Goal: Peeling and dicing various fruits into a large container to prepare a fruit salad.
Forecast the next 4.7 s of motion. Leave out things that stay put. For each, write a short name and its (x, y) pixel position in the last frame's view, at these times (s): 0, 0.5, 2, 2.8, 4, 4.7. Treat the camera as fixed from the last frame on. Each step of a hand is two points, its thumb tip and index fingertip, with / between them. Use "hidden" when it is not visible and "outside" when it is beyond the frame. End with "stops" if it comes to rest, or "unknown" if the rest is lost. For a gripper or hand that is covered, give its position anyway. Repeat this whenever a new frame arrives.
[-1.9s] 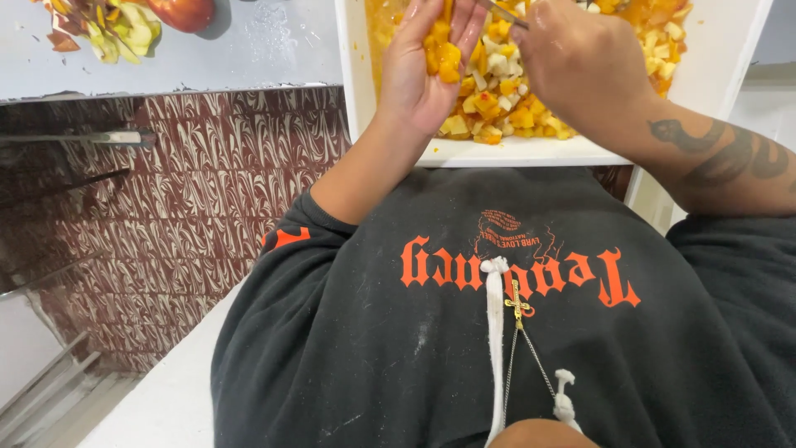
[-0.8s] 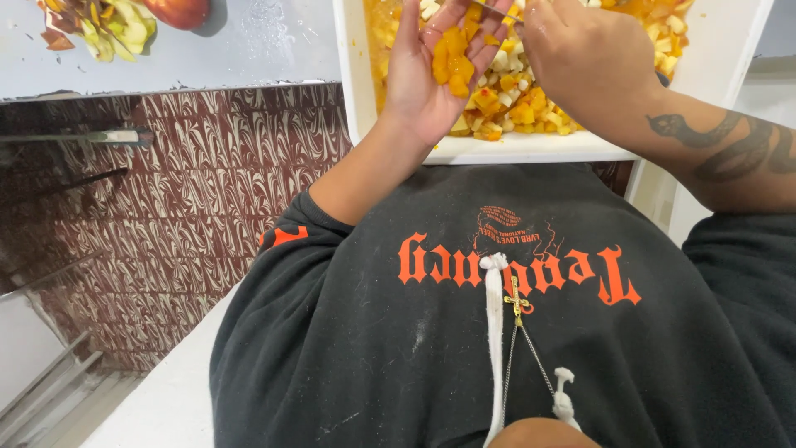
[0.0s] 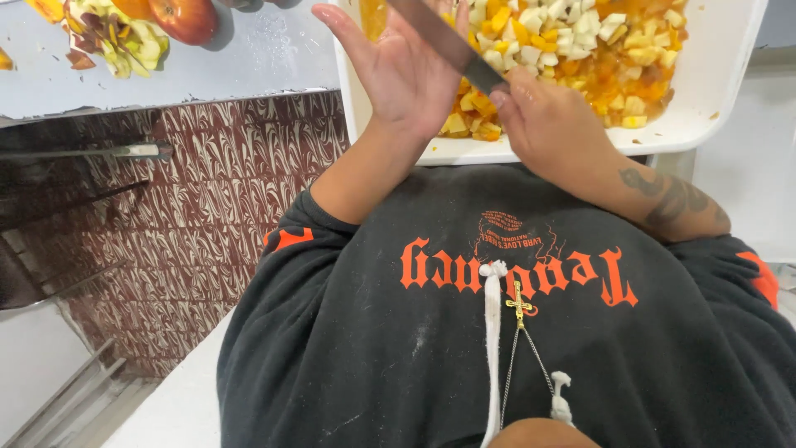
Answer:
large black-handled kitchen knife: (442, 40) (512, 13) outside outside (460, 13) (466, 14)
orange fruit flesh portion: hidden hidden hidden outside hidden (430, 8)
left hand: (313, 19)/outside (328, 15)/outside outside outside outside outside
right hand: (501, 98)/(518, 104) (544, 58)/(556, 71) (501, 25)/(541, 23) (488, 67)/(497, 58) (496, 74)/(505, 68) (500, 70)/(508, 60)

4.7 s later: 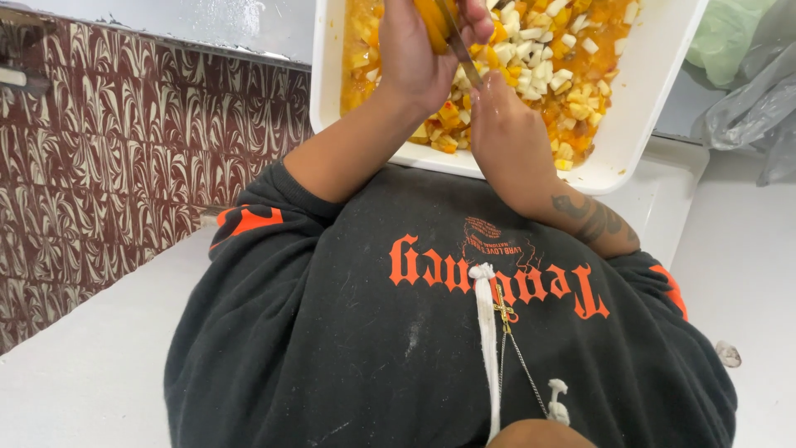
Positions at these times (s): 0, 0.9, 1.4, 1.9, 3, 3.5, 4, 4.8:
large black-handled kitchen knife: (455, 40) (471, 41) (517, 46) (531, 51) (501, 31) (467, 32) (439, 87) (440, 56)
orange fruit flesh portion: (434, 22) (444, 28) (442, 43) (446, 47) (445, 43) (446, 53) (445, 59) (441, 62)
left hand: outside outside outside/(447, 11) outside/(454, 6) outside outside/(458, 2) outside/(450, 9) (409, 2)/(434, 11)
right hand: (475, 99)/(483, 93) (478, 90)/(484, 78) (461, 58)/(524, 16) (487, 49)/(538, 14) (467, 45)/(482, 38) (552, 34)/(551, 35) (513, 69)/(553, 79) (527, 58)/(565, 70)

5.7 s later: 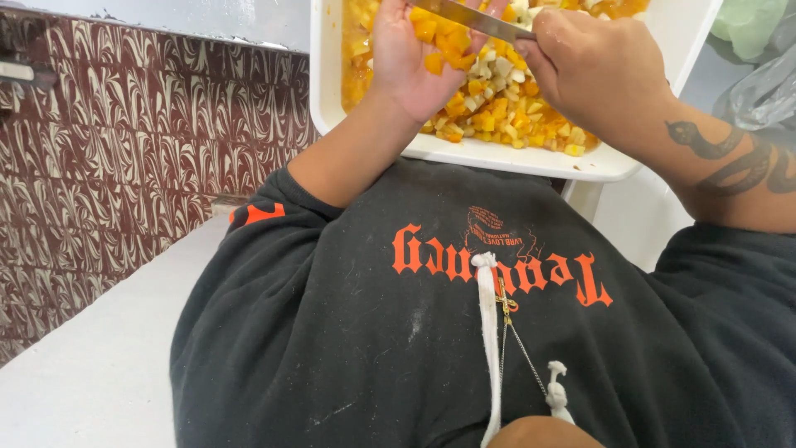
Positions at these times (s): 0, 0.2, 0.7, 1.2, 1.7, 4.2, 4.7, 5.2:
large black-handled kitchen knife: (463, 15) (452, 23) (498, 16) (485, 24) (507, 27) (516, 185) (490, 227) (468, 209)
orange fruit flesh portion: (443, 40) (448, 40) (437, 33) (448, 35) (425, 39) hidden hidden hidden
left hand: outside outside outside outside/(449, 2) outside unknown
right hand: (527, 42)/(563, 58) (520, 48)/(553, 63) (517, 47)/(543, 65) (513, 55)/(532, 63) (516, 58)/(532, 69) (548, 81)/(546, 112) (542, 139)/(524, 171) (493, 123)/(503, 130)

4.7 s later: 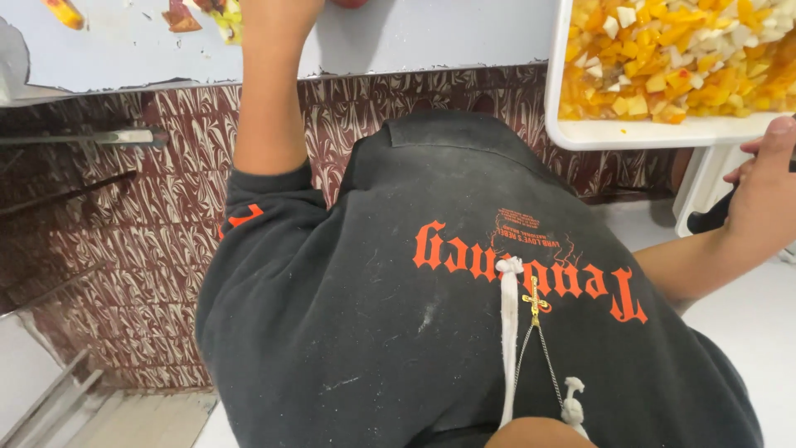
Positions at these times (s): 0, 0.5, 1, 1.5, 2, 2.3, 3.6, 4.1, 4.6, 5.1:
large black-handled kitchen knife: (711, 218) (684, 203) (647, 71) (502, 26) (433, 5) (428, 28) (429, 40) (429, 39) (430, 39) (420, 21)
red-yellow nectarine with a bruise: (350, 3) (345, 17) (375, 31) (378, 6) (353, 0) (382, 22) (388, 42) (390, 46) stops
right hand: (787, 120)/(745, 154) (727, 113)/(716, 116) (646, 97)/(628, 101) (501, 84)/(505, 69) (384, 33)/outside (363, 60)/(418, 23) (372, 78)/(431, 64) (376, 85)/(440, 74) (382, 86)/(443, 85) (385, 83)/(440, 77)

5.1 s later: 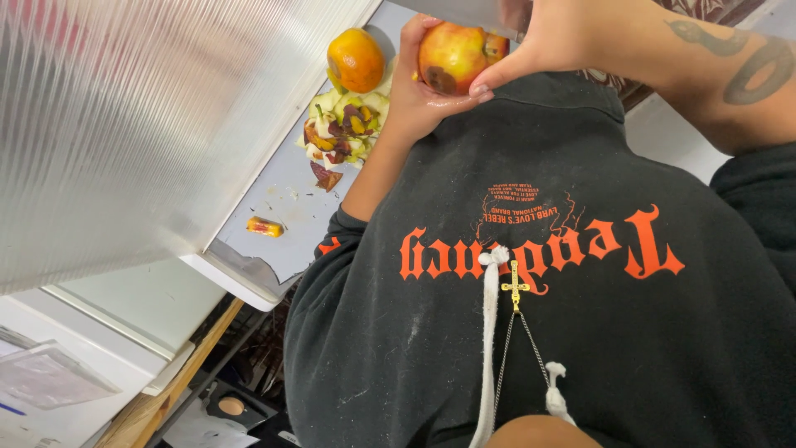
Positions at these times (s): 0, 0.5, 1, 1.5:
large black-handled kitchen knife: (466, 11) (410, 21) (403, 29) (401, 25)
left hand: (488, 96)/(438, 24) (486, 96)/(466, 46) (460, 95)/(449, 25) (435, 79)/(463, 68)
right hand: (475, 91)/(519, 37) (480, 96)/(525, 35) (471, 92)/(466, 51) (478, 98)/(471, 38)

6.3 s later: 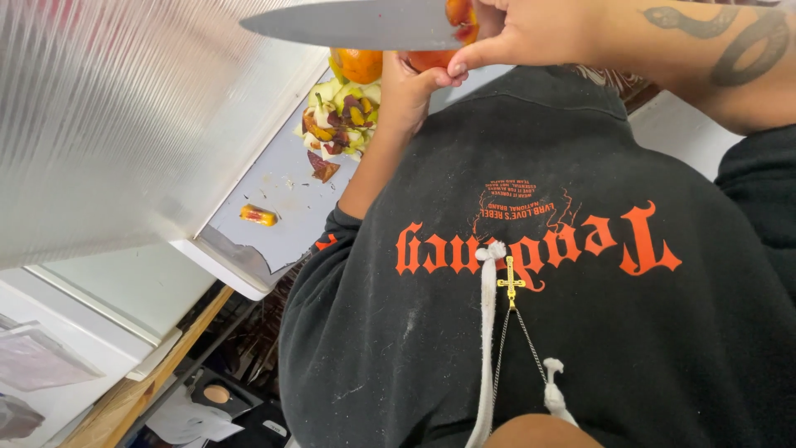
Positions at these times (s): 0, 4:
red-yellow nectarine with a bruise: (433, 52) (309, 70)
left hand: (456, 76)/(451, 47) (344, 116)/(265, 27)

